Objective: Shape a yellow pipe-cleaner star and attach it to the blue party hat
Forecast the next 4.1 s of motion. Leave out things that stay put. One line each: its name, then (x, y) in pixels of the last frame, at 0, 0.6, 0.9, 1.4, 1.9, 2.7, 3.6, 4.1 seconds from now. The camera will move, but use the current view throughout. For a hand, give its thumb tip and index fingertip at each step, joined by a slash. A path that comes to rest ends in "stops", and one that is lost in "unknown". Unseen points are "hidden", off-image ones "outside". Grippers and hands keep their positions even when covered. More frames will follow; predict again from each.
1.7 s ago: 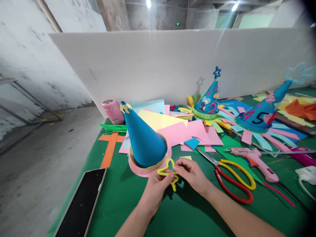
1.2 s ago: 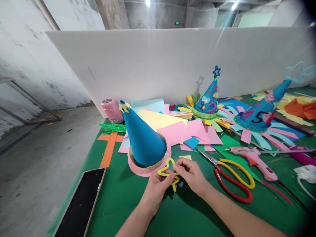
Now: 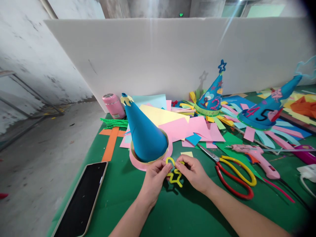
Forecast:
yellow pipe-cleaner star: (173, 172) (172, 172) (171, 170) (170, 170) (172, 171) (170, 170) (169, 167) (171, 162)
left hand: (172, 164)/(172, 172) (170, 162)/(171, 169) (167, 161)/(170, 166) (177, 169)/(177, 175) (179, 173)/(178, 180) (177, 170)/(177, 175) (176, 168)/(175, 174) (176, 167)/(178, 168)

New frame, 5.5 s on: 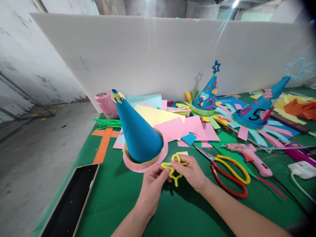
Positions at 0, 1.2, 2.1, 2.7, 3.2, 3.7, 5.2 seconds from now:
yellow pipe-cleaner star: (175, 169) (179, 167) (180, 167) (177, 168) (177, 170) (176, 171) (165, 168)
left hand: (171, 169)/(172, 171) (169, 171)/(174, 167) (168, 170)/(174, 167) (178, 174)/(177, 182) (182, 176)/(180, 177) (181, 177)/(181, 178) (173, 169)/(172, 173)
right hand: (172, 162)/(178, 170) (175, 161)/(183, 169) (175, 161)/(182, 170) (175, 161)/(180, 170) (176, 157)/(178, 166) (176, 160)/(177, 168) (173, 159)/(179, 168)

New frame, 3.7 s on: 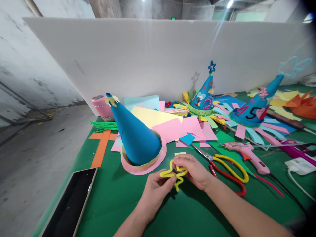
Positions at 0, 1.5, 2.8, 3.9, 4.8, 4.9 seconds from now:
yellow pipe-cleaner star: (174, 173) (163, 170) (164, 165) (130, 74) (173, 157) (175, 161)
left hand: (179, 178)/(179, 179) (171, 171)/(170, 175) (166, 167)/(167, 170) (130, 112)/(123, 105) (179, 162)/(177, 162) (181, 166)/(180, 167)
right hand: (173, 161)/(175, 170) (171, 160)/(177, 169) (168, 170)/(165, 173) (136, 79)/(138, 82) (181, 155)/(177, 143) (184, 158)/(178, 145)

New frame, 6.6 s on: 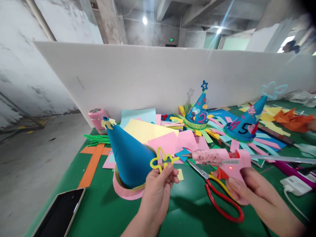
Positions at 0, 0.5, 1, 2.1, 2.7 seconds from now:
pink hot glue gun: (228, 163) (222, 169) (218, 171) (220, 173) (223, 170)
left hand: (174, 165)/(171, 168) (170, 167)/(170, 173) (171, 167)/(170, 174) (171, 168)/(170, 178) (171, 167)/(170, 174)
right hand: (231, 179)/(236, 191) (224, 190)/(215, 173) (221, 192)/(211, 175) (224, 193)/(214, 176) (225, 189)/(217, 173)

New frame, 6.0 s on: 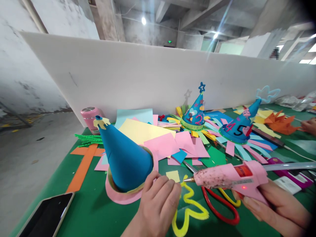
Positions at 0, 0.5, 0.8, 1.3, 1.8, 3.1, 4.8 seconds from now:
yellow pipe-cleaner star: (188, 209) (190, 208) (169, 185) (161, 170) (161, 169) (163, 171) (166, 172)
pink hot glue gun: hidden (233, 177) (230, 176) (225, 176) (231, 175) (230, 176) (236, 162)
left hand: (174, 194)/(183, 188) (176, 196)/(184, 189) (172, 184)/(176, 184) (173, 174)/(171, 182) (171, 173)/(171, 182) (176, 175)/(174, 184) (176, 176)/(174, 185)

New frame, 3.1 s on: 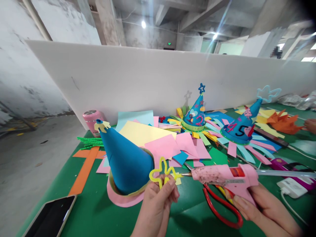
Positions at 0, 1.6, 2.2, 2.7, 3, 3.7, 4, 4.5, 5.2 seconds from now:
yellow pipe-cleaner star: (163, 174) (167, 175) (172, 177) (176, 177) (174, 195) (125, 104) (92, 98) (90, 99) (85, 102)
pink hot glue gun: (231, 178) (237, 163) (235, 166) (237, 168) (241, 178) hidden hidden hidden hidden
blue party hat with pink brim: (128, 165) (128, 165) (128, 165) (128, 165) (128, 165) (128, 165) (129, 172) (131, 176) (132, 176)
left hand: (176, 177)/(174, 186) (176, 179)/(175, 187) (182, 181)/(178, 188) (186, 182)/(180, 188) (183, 207)/(176, 215) (92, 168)/(86, 159) (116, 140)/(113, 128) (118, 142)/(116, 133) (118, 143)/(117, 136)
right hand: (234, 199)/(224, 184) (240, 179)/(238, 177) (239, 174)/(238, 169) (237, 168)/(237, 160) (185, 185)/(179, 177) (142, 109)/(141, 112) (112, 98)/(115, 106) (112, 102)/(115, 109) (109, 107)/(111, 114)

